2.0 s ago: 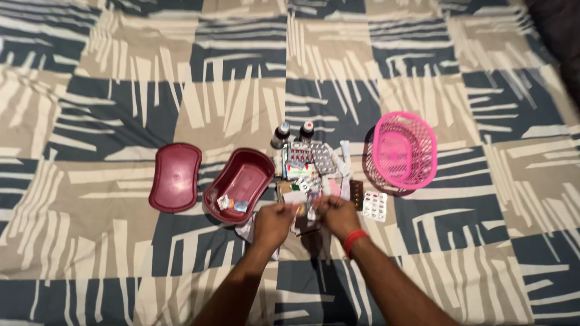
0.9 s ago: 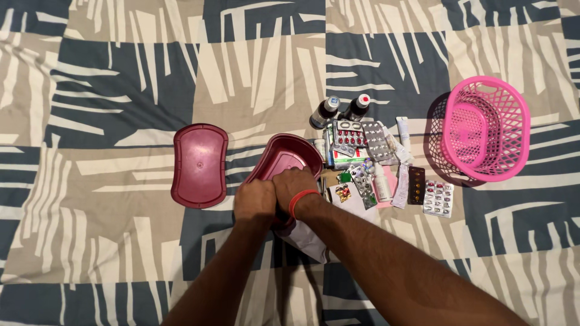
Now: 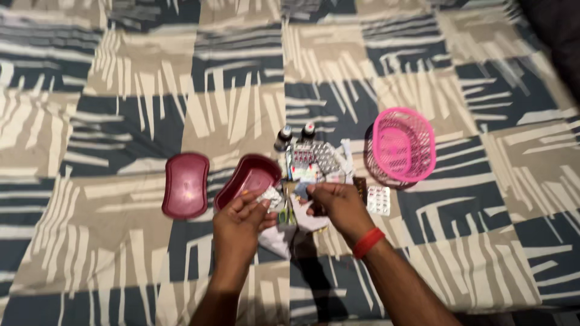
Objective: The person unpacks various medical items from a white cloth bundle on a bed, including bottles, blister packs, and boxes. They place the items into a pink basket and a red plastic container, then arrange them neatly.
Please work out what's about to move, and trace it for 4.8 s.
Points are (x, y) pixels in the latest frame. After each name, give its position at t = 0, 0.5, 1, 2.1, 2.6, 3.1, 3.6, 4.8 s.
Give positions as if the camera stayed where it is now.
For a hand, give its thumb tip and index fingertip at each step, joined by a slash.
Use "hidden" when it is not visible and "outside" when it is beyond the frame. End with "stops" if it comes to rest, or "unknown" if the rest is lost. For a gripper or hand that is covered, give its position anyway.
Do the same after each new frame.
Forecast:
small orange pill packet: (244, 193) (244, 193) (244, 193) (244, 193) (259, 186) (278, 177) (317, 196) (318, 198)
small bluish foil piece: (304, 189) (337, 179) (341, 185) (322, 240) hidden hidden hidden hidden
left hand: (265, 200)/(262, 191) (270, 192)/(271, 180) (275, 199)/(276, 189) (251, 202)/(252, 202) (242, 196)/(241, 198) (274, 181)/(277, 179) (315, 202)/(319, 202) (311, 193)/(320, 200)
right hand: (311, 185)/(304, 195) (340, 186)/(339, 177) (342, 193)/(344, 179) (329, 227)/(325, 232) (350, 262)/(347, 261) (328, 204)/(323, 205) (335, 198)/(325, 196) (336, 210)/(336, 203)

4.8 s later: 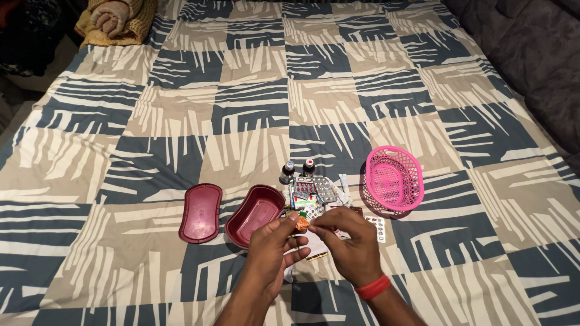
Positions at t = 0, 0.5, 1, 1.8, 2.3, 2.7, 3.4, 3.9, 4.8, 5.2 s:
pink plastic basket: (394, 179) (394, 179) (394, 179) (394, 179) (394, 179) (387, 173) (384, 179) (381, 189) stops
dark bottle with red and white label: (308, 168) (308, 168) (308, 168) (308, 168) (308, 168) (308, 168) (308, 168) (308, 168) (308, 168) (296, 164)
stack of silver blister packs: (313, 188) (313, 188) (313, 188) (313, 188) (313, 188) (313, 188) (313, 188) (313, 188) (299, 186) (295, 186)
crumpled white paper packet: (269, 252) (269, 252) (269, 252) (269, 252) (269, 252) (276, 236) (285, 222) (276, 232) stops
small orange pill packet: (303, 223) (304, 218) (309, 227) (304, 197) (304, 197) (304, 197) (304, 197) (304, 197) hidden hidden
left hand: (293, 216)/(302, 223) (296, 209)/(305, 218) (309, 222)/(310, 222) (301, 211)/(294, 200) (280, 268)/(268, 270) (286, 255)/(268, 254) (287, 251)/(272, 236) (280, 269)/(222, 256) (274, 272)/(219, 257) (278, 276)/(219, 264)
right hand: (314, 230)/(314, 225) (318, 232)/(317, 222) (314, 226)/(313, 222) (316, 215)/(315, 201) (394, 212)/(391, 227) (397, 207)/(415, 201) (396, 217)/(392, 220) (348, 227)/(351, 229) (282, 199)/(307, 171) (280, 202)/(299, 175)

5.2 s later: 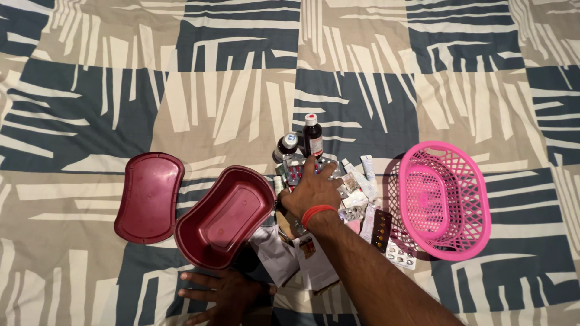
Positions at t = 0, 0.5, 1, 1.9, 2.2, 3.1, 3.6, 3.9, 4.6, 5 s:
dark bottle with red and white label: (313, 136) (311, 124) stops
stack of silver blister packs: (308, 170) (305, 169) (328, 169) (448, 187) (450, 206) (443, 206) (464, 216) stops
crumpled white paper packet: (275, 254) (275, 254) (275, 254) (275, 254) (275, 254) (278, 249) (273, 248) (291, 252) (282, 250) (283, 251)
flat white paper packet with gold strip: (317, 264) (317, 264) (317, 264) (317, 264) (317, 264) (317, 264) (320, 263) (327, 259) (300, 270) (302, 270)
slim white nozzle bottle: (345, 221) (345, 221) (345, 221) (345, 221) (345, 221) (345, 221) (345, 221) (346, 225) (336, 238) (336, 238)
left hand: (274, 281)/(197, 264) (272, 277)/(199, 272) (266, 273)/(196, 269) (276, 272)/(206, 261) (276, 275)/(205, 259) (297, 267)/(271, 244) (290, 256)/(247, 230) (314, 264)/(275, 225) (291, 273)/(274, 233) (294, 273)/(276, 236)
right hand: (286, 195)/(316, 155) (303, 187)/(312, 164) (333, 184)/(335, 165) (426, 191)/(420, 184) (434, 199)/(427, 200) (439, 199)/(466, 193) (326, 257)/(355, 238) (324, 254)/(345, 233) (339, 249)/(333, 248) (343, 250)/(341, 247)

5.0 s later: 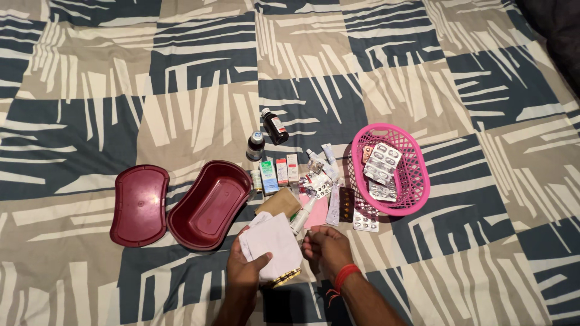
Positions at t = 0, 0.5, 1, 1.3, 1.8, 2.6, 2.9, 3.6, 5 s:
crumpled white paper packet: (258, 237) (354, 177) (371, 160) (371, 160) (371, 160) (371, 160) (371, 160) hidden hidden
flat white paper packet with gold strip: (275, 249) (370, 189) (385, 162) (385, 162) (385, 162) (385, 162) (385, 162) hidden hidden
brown paper envelope: (279, 204) (279, 204) (279, 204) (279, 204) (294, 202) (307, 209) (326, 190) (378, 161) (400, 201)
white blister pack: (366, 219) (366, 219) (366, 219) (366, 219) (351, 218) (329, 223) (349, 207) (399, 184) (422, 215)
dark brown blister strip: (346, 205) (346, 205) (346, 205) (346, 205) (346, 205) (323, 193) (342, 175) (386, 163) hidden
slim white nozzle bottle: (302, 217) (302, 217) (302, 217) (302, 217) (302, 217) hidden hidden (395, 151) hidden
small red and gold foil pack: (282, 228) (282, 228) (282, 228) (282, 228) (282, 228) (282, 228) (282, 228) hidden (305, 242)
left hand: (270, 256)/(252, 228) (363, 195)/(341, 160) (331, 169)/(323, 148) (290, 220)/(258, 202) (309, 208)/(288, 205) (317, 221)/(309, 205) (334, 206)/(329, 188) (378, 174)/(359, 155) (316, 249)/(283, 223)
right hand: (313, 234)/(312, 232) (390, 184)/(381, 182) (404, 171)/(405, 164) (356, 230)/(377, 228) (356, 208)/(362, 217) (325, 207)/(325, 198) (345, 192)/(346, 182) (401, 169)/(401, 157) (348, 232)/(349, 216)

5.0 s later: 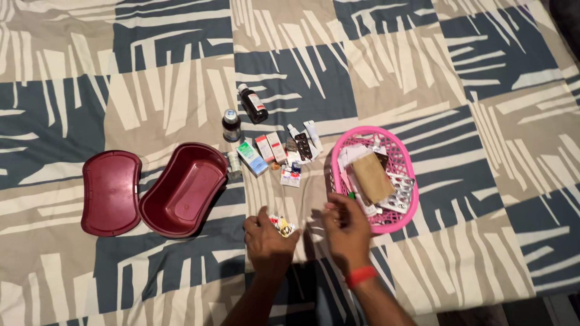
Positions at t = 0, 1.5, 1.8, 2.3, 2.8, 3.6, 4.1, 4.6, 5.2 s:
green, white and blue medicine box: (252, 158) (252, 158) (252, 158) (252, 158) (252, 158) (248, 148) (256, 157) (269, 166) (357, 172)
small white vial with yellow label: (234, 161) (234, 161) (234, 161) (234, 161) (234, 161) (241, 164) (245, 166) (258, 175) hidden
dark blister strip: (303, 146) (326, 152) (380, 159) (396, 157) stops
white ointment tubes: (305, 135) (305, 135) (305, 135) (305, 135) (305, 135) (295, 137) (294, 162) (311, 169) (379, 161)
small red and gold foil pack: (283, 225) (287, 196) (328, 183) hidden hidden hidden hidden hidden hidden
left hand: (297, 231)/(262, 206) (286, 190)/(282, 191) (330, 178)/(321, 178) (349, 157)/(340, 155) (345, 160)/(316, 120) (263, 152)/(234, 139) (266, 168)/(249, 149) (282, 177)/(258, 155) (363, 187)/(342, 156)
right hand: (328, 213)/(330, 196) (322, 148)/(323, 142) (369, 152)/(373, 146) (394, 163)/(392, 154) (344, 119)/(344, 113) (268, 149)/(283, 130) (275, 164)/(286, 152) (304, 178)/(307, 162) (374, 164)/(369, 153)

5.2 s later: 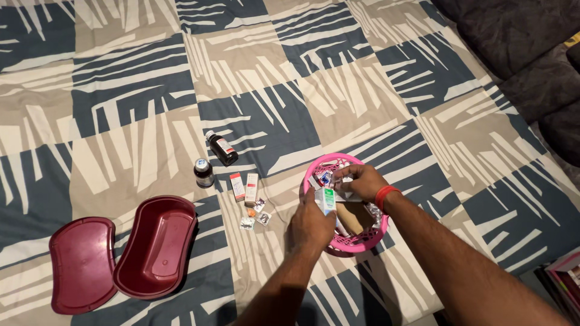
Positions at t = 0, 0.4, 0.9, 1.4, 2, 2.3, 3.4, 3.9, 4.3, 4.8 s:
dark bottle with blue-topped cap: (204, 174) (204, 174) (204, 174) (204, 174) (204, 174) (204, 174) (204, 174) (204, 174) (196, 172) (318, 165)
green, white and blue medicine box: (325, 200) (325, 212) stops
small red and white box: (237, 187) (237, 187) (237, 187) (237, 187) (237, 187) (237, 187) (237, 187) (234, 186) (241, 192) (337, 183)
small white box with red marking: (251, 188) (251, 188) (251, 188) (251, 188) (251, 188) (251, 188) (251, 188) (243, 177) (284, 177) (344, 176)
small white vial with yellow label: hidden hidden hidden (294, 230) (294, 230) (294, 230) (337, 184) stops
white ointment tubes: (343, 185) (332, 174) (332, 174) (332, 174) (332, 174) (332, 174) (332, 174) (332, 174) (332, 174) hidden
left hand: (333, 213)/(310, 186) (323, 221)/(305, 196) (251, 234)/(234, 210) (258, 240)/(257, 220) (346, 210)/(342, 189) (280, 214)/(277, 203) (297, 188)/(289, 184) (215, 191)/(191, 184) (208, 174)/(181, 159) (331, 169)/(321, 150)
right hand: (340, 188)/(334, 178) (332, 175)/(335, 166) (258, 229)/(267, 198) (255, 237)/(258, 226) (343, 212)/(344, 189) (317, 225)/(322, 210) (329, 188)/(335, 182) (219, 197)/(247, 165) (241, 202)/(245, 177) (347, 185)/(337, 172)

